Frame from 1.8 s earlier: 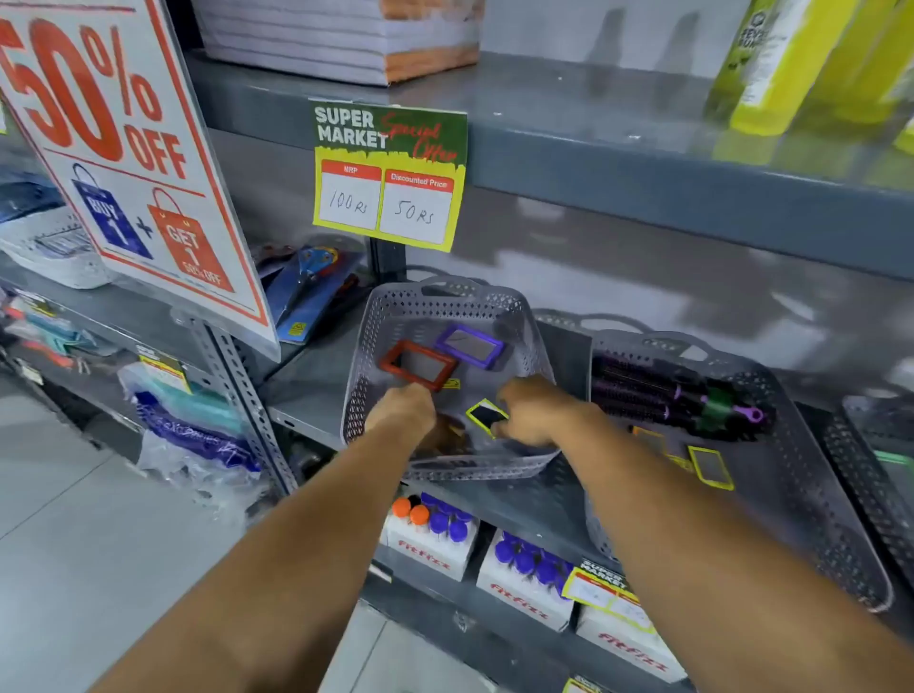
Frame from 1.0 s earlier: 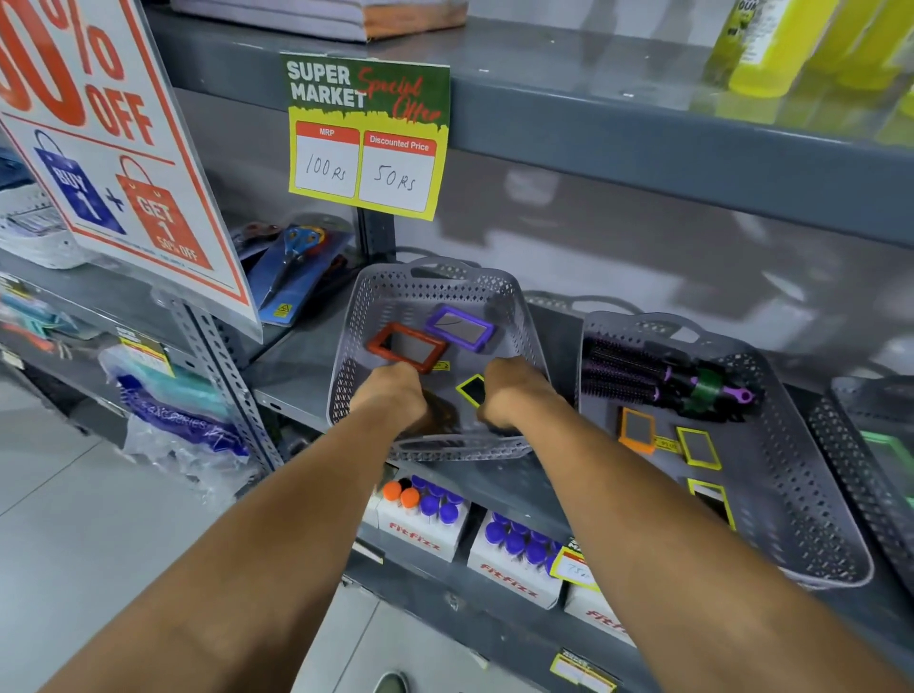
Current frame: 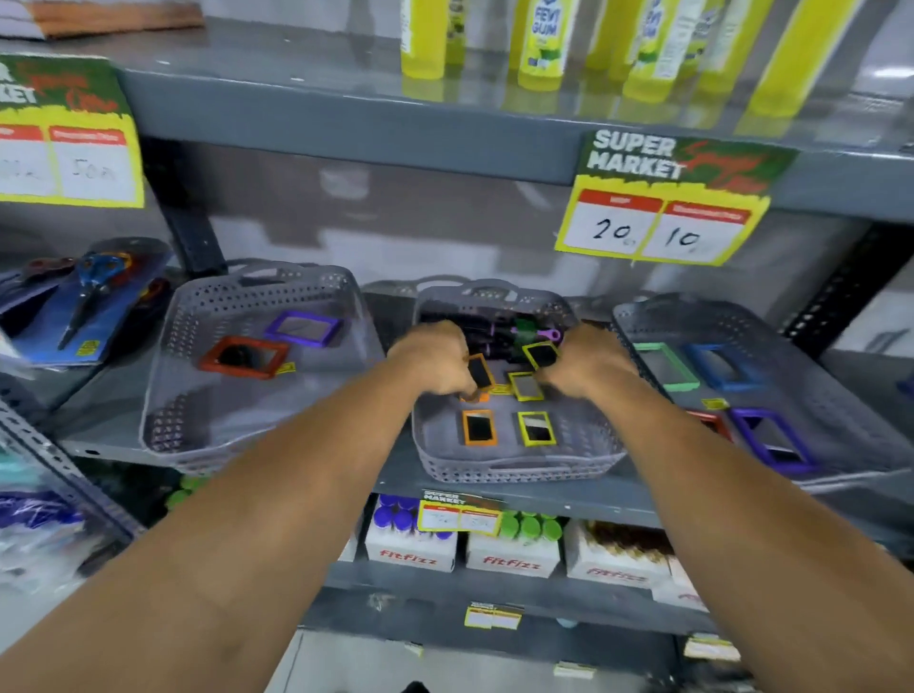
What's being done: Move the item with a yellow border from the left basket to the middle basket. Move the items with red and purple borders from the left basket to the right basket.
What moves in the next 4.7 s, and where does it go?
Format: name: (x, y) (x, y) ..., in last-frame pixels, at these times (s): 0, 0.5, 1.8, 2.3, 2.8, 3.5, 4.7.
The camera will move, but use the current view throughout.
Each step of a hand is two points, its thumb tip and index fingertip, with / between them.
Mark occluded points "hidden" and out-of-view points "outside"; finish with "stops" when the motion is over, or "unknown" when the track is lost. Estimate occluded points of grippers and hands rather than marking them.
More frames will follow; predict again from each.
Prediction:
small yellow-framed mirror: (541, 356) (549, 409) (533, 424) stops
small orange-framed mirror: (478, 373) (490, 417) (487, 424) (486, 427) stops
red-framed mirror: (244, 357) (244, 357) (244, 357) (244, 357) (251, 354) (261, 349) (298, 300)
purple-framed mirror: (303, 329) (303, 329) (303, 329) (303, 329) (303, 329) (293, 326) (346, 269)
left hand: (477, 402)/(457, 385) (483, 443)/(471, 422) (479, 445)/(471, 422) (476, 446)/(467, 421) (296, 344)/(290, 335) (280, 353)/(225, 332) (320, 330)/(301, 311)
right hand: (542, 375)/(571, 365) (558, 424)/(577, 420) (537, 446)/(556, 429) (517, 435)/(559, 423) (458, 337)/(474, 318) (308, 323)/(319, 302) (354, 298)/(381, 270)

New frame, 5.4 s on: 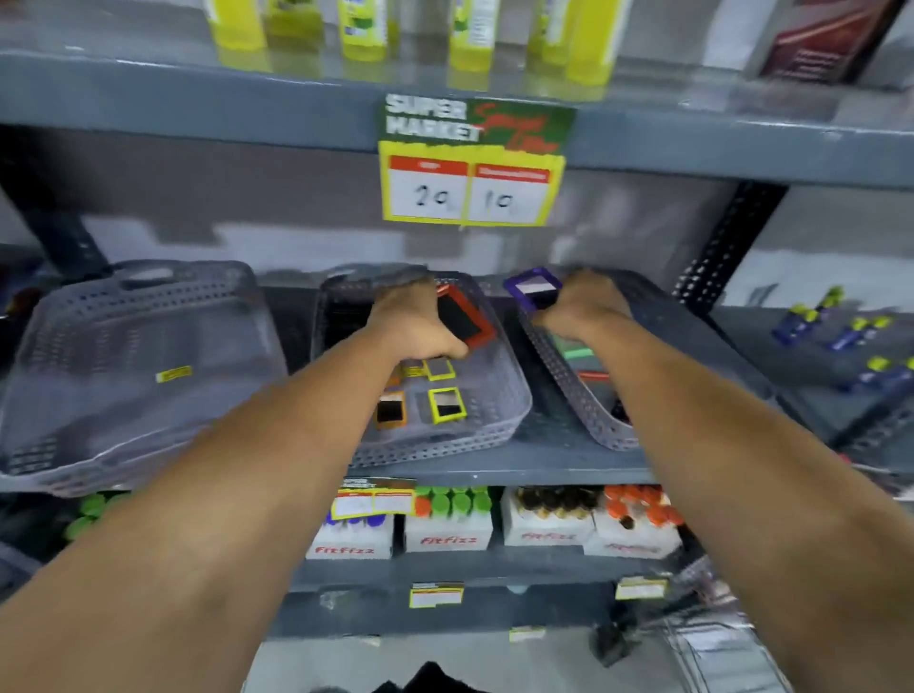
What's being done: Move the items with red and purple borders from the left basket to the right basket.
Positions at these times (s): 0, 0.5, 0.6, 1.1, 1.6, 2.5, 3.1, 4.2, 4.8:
red-framed mirror: (463, 317) (625, 335) (639, 345) (640, 391) (636, 398) stops
purple-framed mirror: (534, 290) (669, 335) (675, 346) (669, 378) (666, 382) stops
left hand: (465, 358)/(444, 319) (619, 377)/(594, 339) (628, 384)/(607, 347) (623, 426)/(614, 379) (621, 428)/(609, 384) (618, 423)/(607, 391) stops
right hand: (530, 319)/(558, 295) (659, 366)/(699, 356) (664, 375)/(706, 364) (665, 401)/(697, 393) (659, 414)/(690, 398) (664, 423)/(676, 397) (664, 423)/(676, 397) (662, 417)/(672, 391) (666, 425)/(677, 399)

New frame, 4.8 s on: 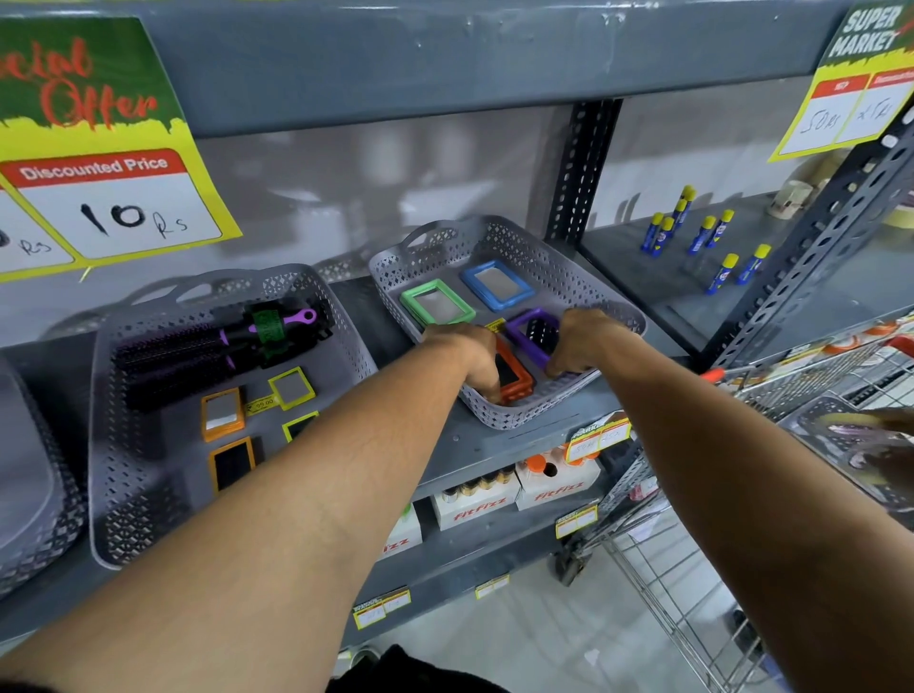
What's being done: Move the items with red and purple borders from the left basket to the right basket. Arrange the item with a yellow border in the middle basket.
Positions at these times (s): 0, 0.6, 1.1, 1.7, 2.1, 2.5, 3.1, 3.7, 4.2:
red-framed mirror: (508, 370) (508, 371) (509, 370) (482, 366) stops
left hand: (499, 398)/(484, 367) (499, 399)/(484, 367) (495, 391)/(481, 355) (379, 281)/(358, 240) (185, 357)/(165, 331) (181, 485)/(182, 433) (183, 504)/(180, 477) (178, 490)/(152, 494) (158, 491)/(149, 490)
right hand: (551, 379)/(555, 350) (552, 377)/(555, 348) (552, 384)/(556, 343) (534, 289)/(551, 272) (368, 332)/(376, 301) (258, 465)/(241, 404) (250, 499)/(228, 417) (245, 496)/(214, 408) (250, 490)/(216, 401)

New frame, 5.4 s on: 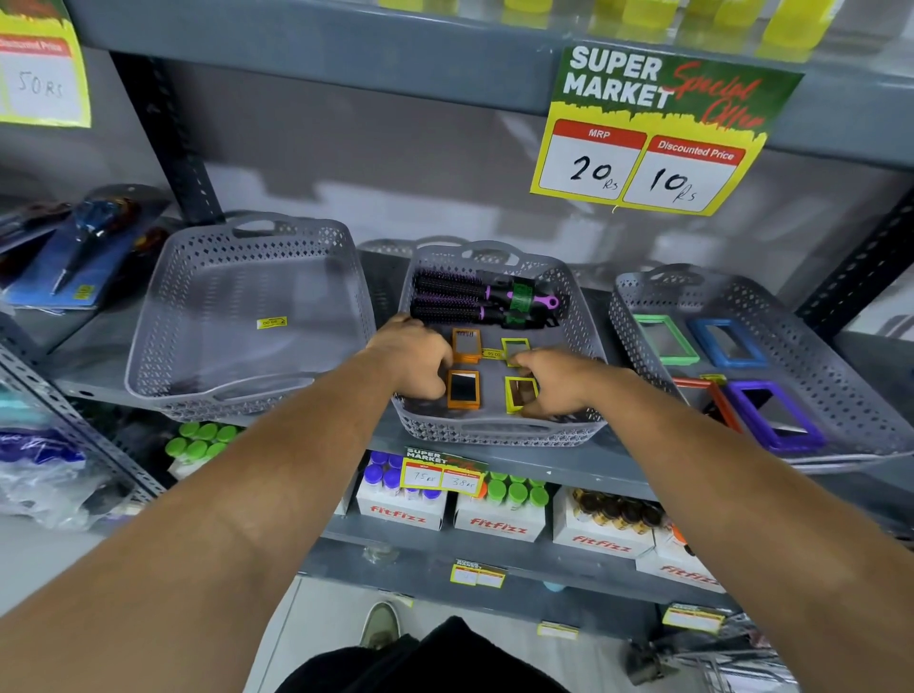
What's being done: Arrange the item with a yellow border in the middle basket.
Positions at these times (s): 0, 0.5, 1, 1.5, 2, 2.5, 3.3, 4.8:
left hand: (436, 387)/(445, 374) (434, 389)/(442, 374) (436, 389)/(440, 374) (427, 375)/(447, 362) (427, 366)/(444, 360) (426, 364)/(438, 361) (418, 368)/(420, 369) (420, 345)/(421, 333)
right hand: (519, 415)/(511, 364) (512, 415)/(509, 364) (511, 416)/(504, 355) (522, 404)/(515, 341) (525, 354)/(509, 316) (528, 361)/(512, 325) (477, 355)/(465, 310) (544, 324)/(534, 291)

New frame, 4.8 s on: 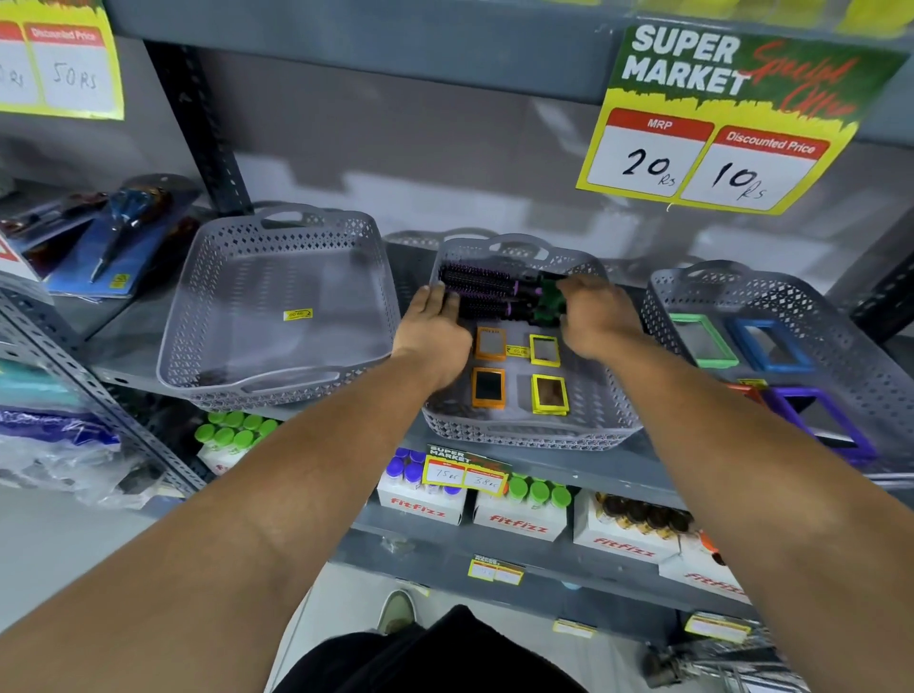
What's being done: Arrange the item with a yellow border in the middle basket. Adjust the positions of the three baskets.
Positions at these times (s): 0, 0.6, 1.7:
grey perforated plastic basket: (788, 372) (798, 374) (800, 390)
left hand: (446, 341)/(446, 329) (426, 326)/(423, 290) (414, 284)/(409, 260)
right hand: (574, 322)/(565, 287) (650, 320)/(666, 314) (670, 336)/(687, 326)

